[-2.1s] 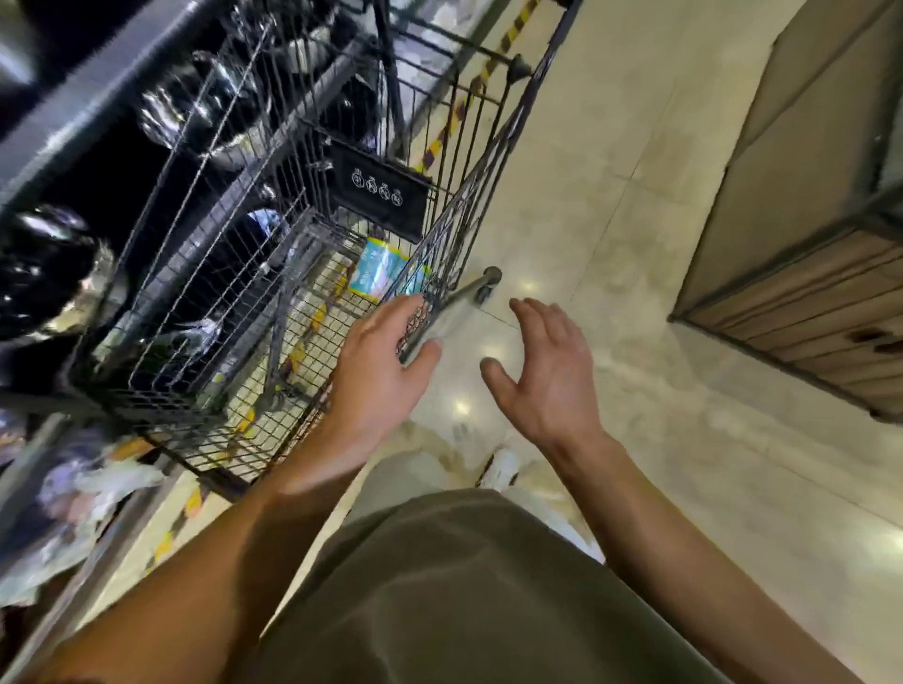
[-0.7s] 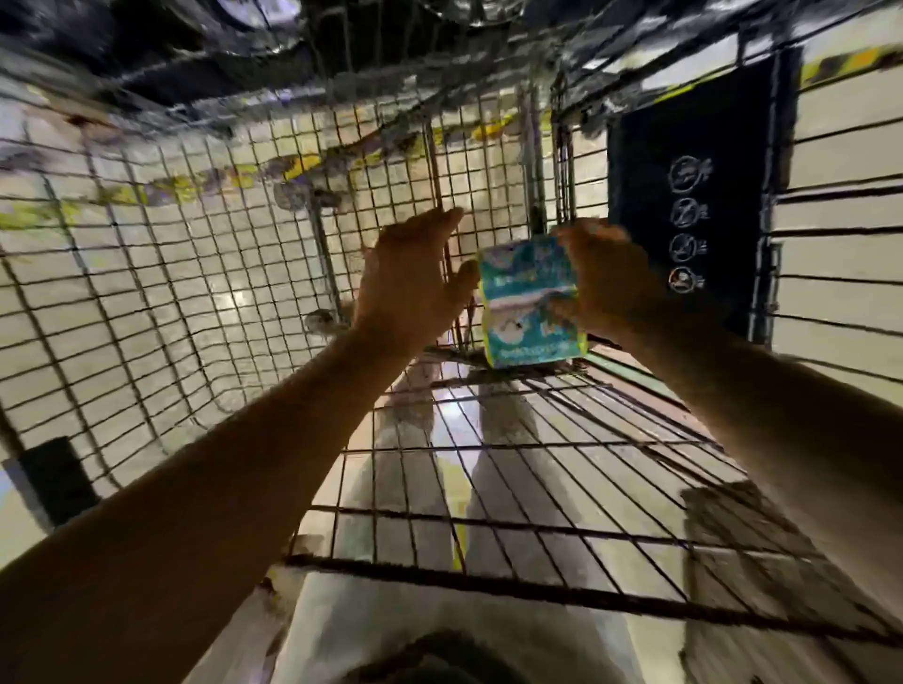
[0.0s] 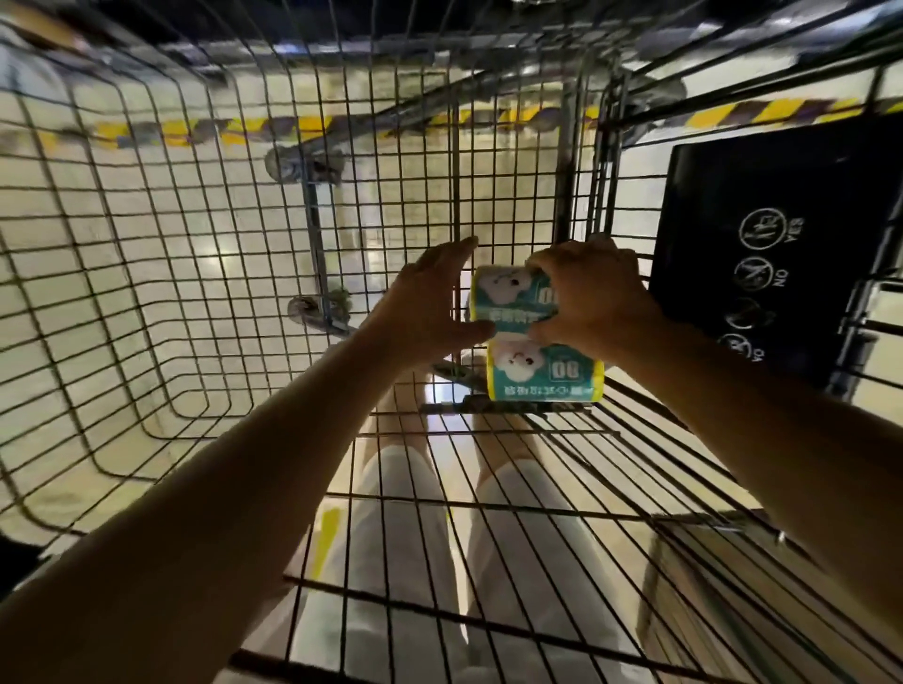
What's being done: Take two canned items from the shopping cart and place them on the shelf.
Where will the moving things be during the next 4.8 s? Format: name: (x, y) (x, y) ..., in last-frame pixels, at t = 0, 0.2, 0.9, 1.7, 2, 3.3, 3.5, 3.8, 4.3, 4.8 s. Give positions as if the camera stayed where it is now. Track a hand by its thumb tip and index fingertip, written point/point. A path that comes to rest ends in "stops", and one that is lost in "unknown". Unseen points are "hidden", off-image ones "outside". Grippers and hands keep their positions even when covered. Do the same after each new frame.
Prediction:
teal canister with yellow ends: (519, 293) (500, 299) (423, 279) (388, 241) (393, 234) hidden hidden hidden outside outside
teal canister with yellow ends: (545, 369) (545, 369) (536, 370) (500, 255) (502, 253) hidden hidden hidden hidden hidden
left hand: (487, 327)/(467, 235) (476, 345)/(473, 247) (418, 307)/(390, 295) (398, 268)/(361, 272) (415, 266)/(370, 265) unknown
right hand: (526, 334)/(531, 267) (504, 341)/(504, 278) (523, 403)/(514, 327) (517, 262)/(587, 241) (479, 237)/(502, 268) unknown

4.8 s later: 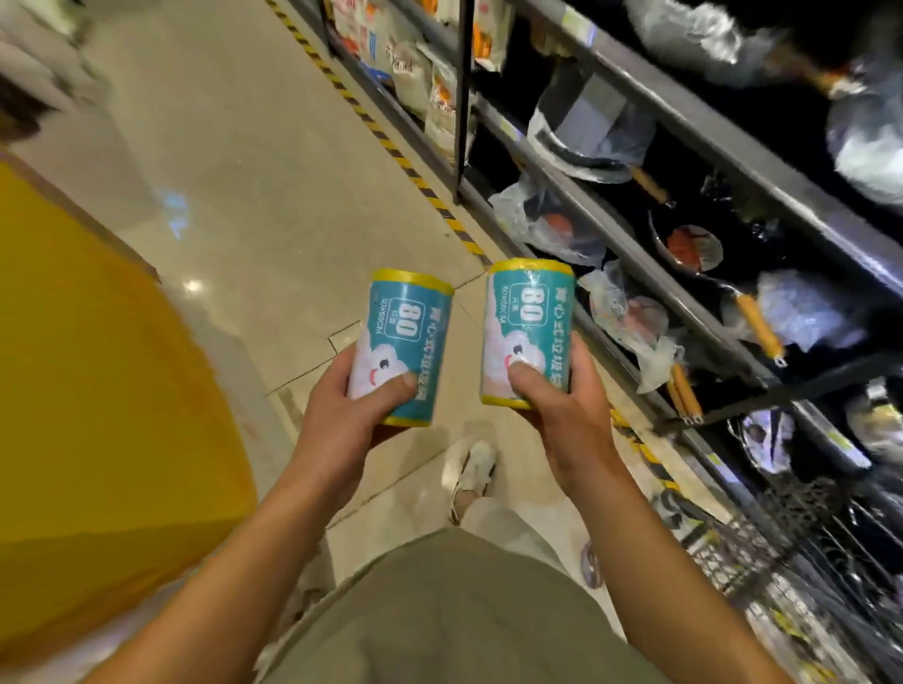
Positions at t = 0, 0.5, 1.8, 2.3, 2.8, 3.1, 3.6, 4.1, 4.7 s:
teal canister with yellow ends: (402, 347) (411, 132) outside outside outside outside outside outside outside
teal canister with yellow ends: (528, 333) (504, 148) outside outside outside outside outside outside outside
left hand: (410, 379)/(393, 339) (426, 165)/(403, 151) outside outside outside outside outside outside outside
right hand: (509, 371)/(530, 323) (490, 169)/(506, 146) outside outside outside outside outside outside outside

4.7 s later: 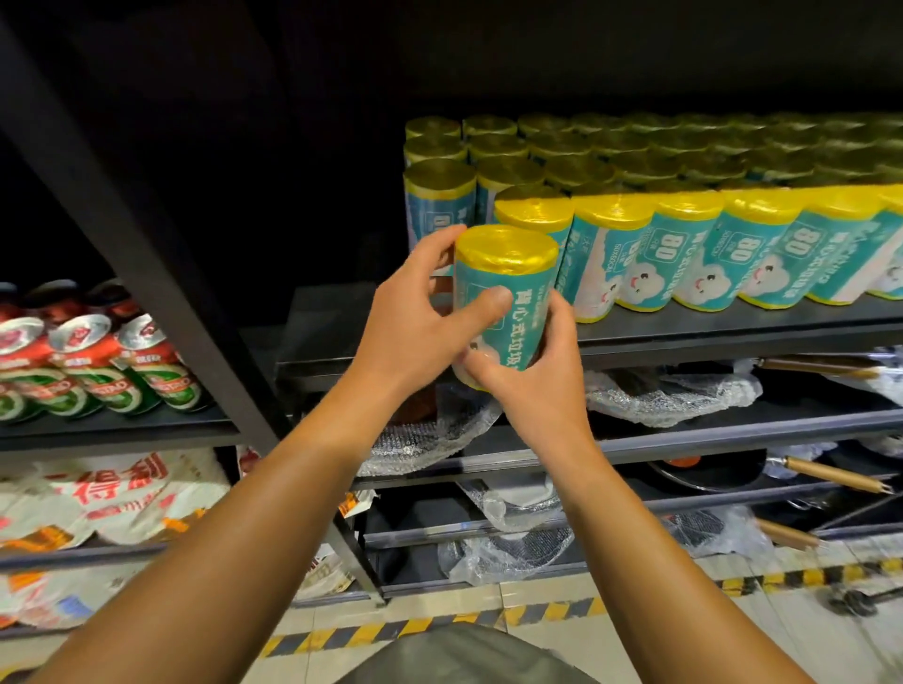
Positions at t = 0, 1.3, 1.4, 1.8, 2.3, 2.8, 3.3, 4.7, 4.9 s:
teal canister with yellow ends: (502, 303) (458, 263) (459, 262) (459, 263) (455, 263) (454, 264) (464, 266) (454, 255) (454, 255)
teal canister with yellow ends: (533, 219) (533, 219) (526, 260) (523, 260) (529, 259) (528, 260) (542, 259) stops
left hand: (506, 292)/(470, 233) (468, 252)/(438, 177) (471, 246)/(450, 176) (469, 251)/(440, 196) (461, 265)/(437, 194) (448, 271)/(436, 194) (508, 237)/(493, 160) (603, 237)/(619, 178) (609, 237)/(623, 178)
right hand: (466, 353)/(523, 286) (533, 261)/(543, 232) (530, 227)/(543, 191) (521, 243)/(529, 191) (559, 239)/(535, 165) (541, 235)/(528, 191) (602, 196)/(585, 153) (678, 221)/(667, 182) (689, 221)/(669, 177)

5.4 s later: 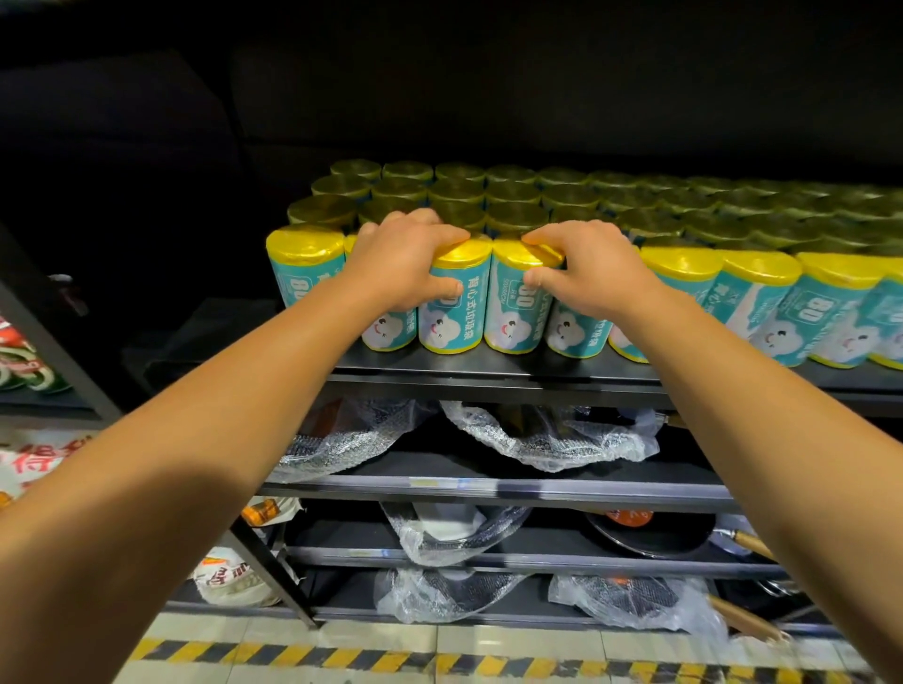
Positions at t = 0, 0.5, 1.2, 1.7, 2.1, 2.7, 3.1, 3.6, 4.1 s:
teal canister with yellow ends: (519, 296) (521, 301) (537, 301) (546, 301) (547, 303) (543, 296) (594, 296) stops
teal canister with yellow ends: (581, 306) (581, 306) (594, 301) (600, 304) (604, 306) (609, 297) (630, 298) (678, 304) (742, 306)
teal canister with yellow ends: (667, 290) (667, 290) (667, 290) (667, 290) (667, 290) (667, 290) (668, 303) (690, 305) (726, 310)
left hand: (462, 283)/(467, 220) (461, 280)/(467, 220) (551, 286)/(539, 225) (552, 284)/(538, 230) (551, 289)/(537, 232) (574, 276)/(556, 223) (635, 286)/(603, 242) (638, 287)/(614, 229) (698, 295)/(676, 235)
right hand: (522, 273)/(527, 233) (529, 258)/(530, 234) (604, 245)/(599, 221) (589, 287)/(594, 236) (592, 289)/(588, 236) (615, 258)/(610, 217) (655, 278)/(676, 248) (680, 293)/(655, 245) (790, 248)/(755, 232)

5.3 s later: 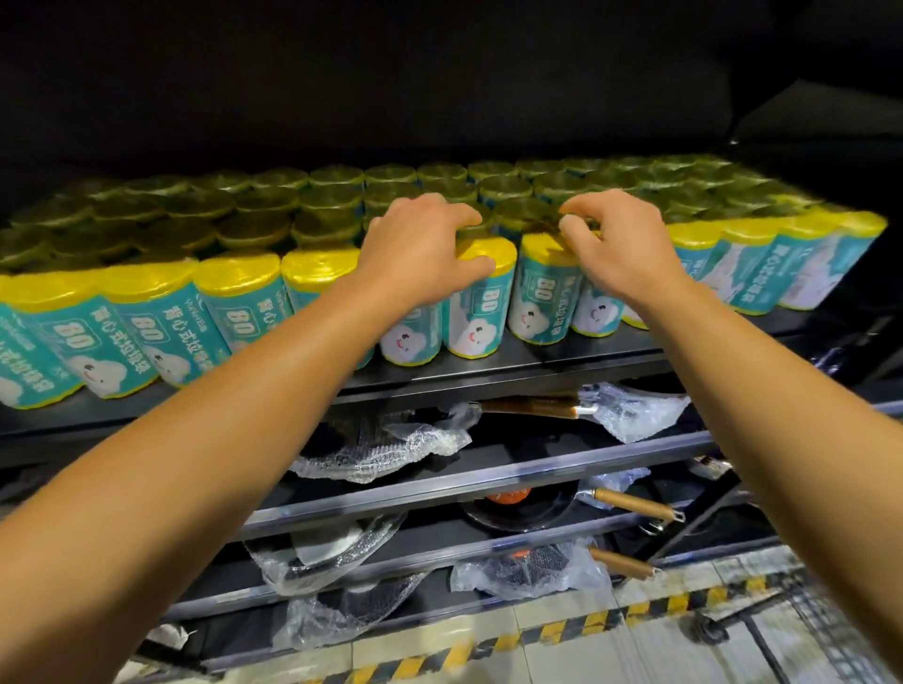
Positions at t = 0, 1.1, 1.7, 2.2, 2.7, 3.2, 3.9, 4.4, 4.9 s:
teal canister with yellow ends: (477, 299) (547, 307) (547, 307) (547, 307) (547, 307) (547, 307) (547, 307) hidden hidden
teal canister with yellow ends: (545, 289) (626, 295) (626, 295) (626, 295) (626, 295) (626, 295) (626, 295) (626, 295) hidden
teal canister with yellow ends: (601, 289) (629, 287) (715, 292) (715, 292) (715, 292) (715, 292) (715, 292) (715, 292) hidden
teal canister with yellow ends: (677, 264) (617, 282) (619, 292) (662, 293) (712, 283) stops
teal canister with yellow ends: (734, 262) (734, 262) (672, 284) (710, 286) (780, 281) (739, 274) stops
teal canister with yellow ends: (780, 264) (780, 264) (780, 264) (780, 264) (780, 264) (758, 272) (738, 274) (710, 277) (704, 279)
left hand: (494, 261)/(476, 213) (569, 280)/(532, 225) (578, 278)/(542, 221) (577, 283)/(541, 223) (648, 278)/(615, 220) (636, 277)/(603, 219) (696, 266)/(664, 209) (694, 271)/(664, 220) (728, 259)/(699, 205)
right hand: (565, 220)/(565, 225) (605, 282)/(606, 226) (607, 269)/(603, 218) (622, 268)/(604, 217) (736, 198)/(711, 192) (675, 259)/(667, 217) (696, 255)/(670, 213) (727, 244)/(718, 211) (787, 198)/(766, 202)

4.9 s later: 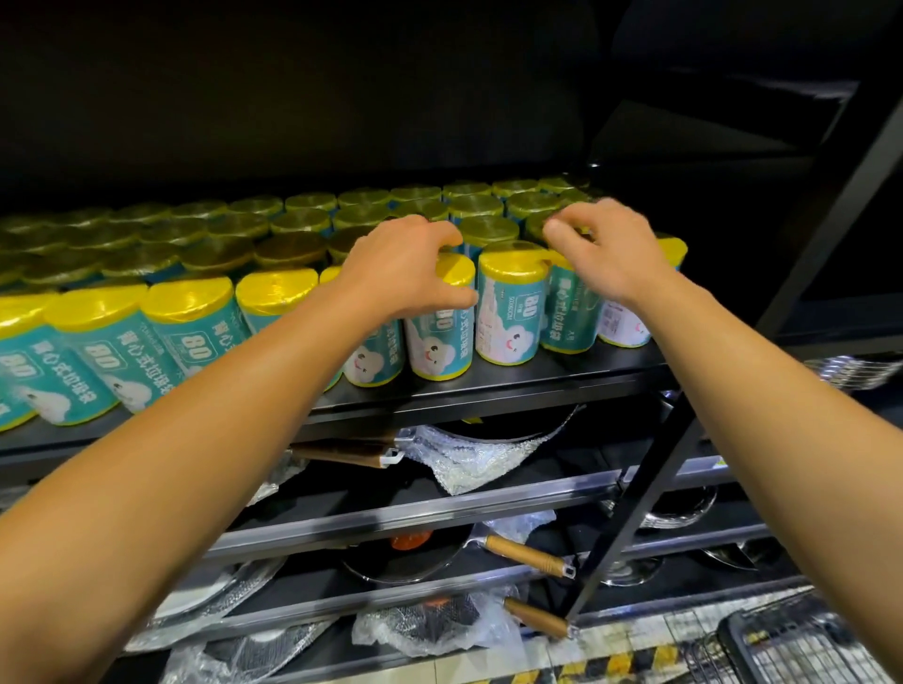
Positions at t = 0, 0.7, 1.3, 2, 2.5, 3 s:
teal canister with yellow ends: (440, 319) (360, 290) stops
left hand: (476, 295)/(460, 235) (525, 293)/(521, 236) (547, 277)/(538, 223) (599, 298)/(593, 242) (592, 284)/(586, 238) (593, 281)/(583, 234)
right hand: (544, 225)/(545, 230) (564, 276)/(588, 235) (613, 282)/(616, 225) (633, 305)/(691, 272) (622, 306)/(672, 277) (621, 304)/(674, 277)

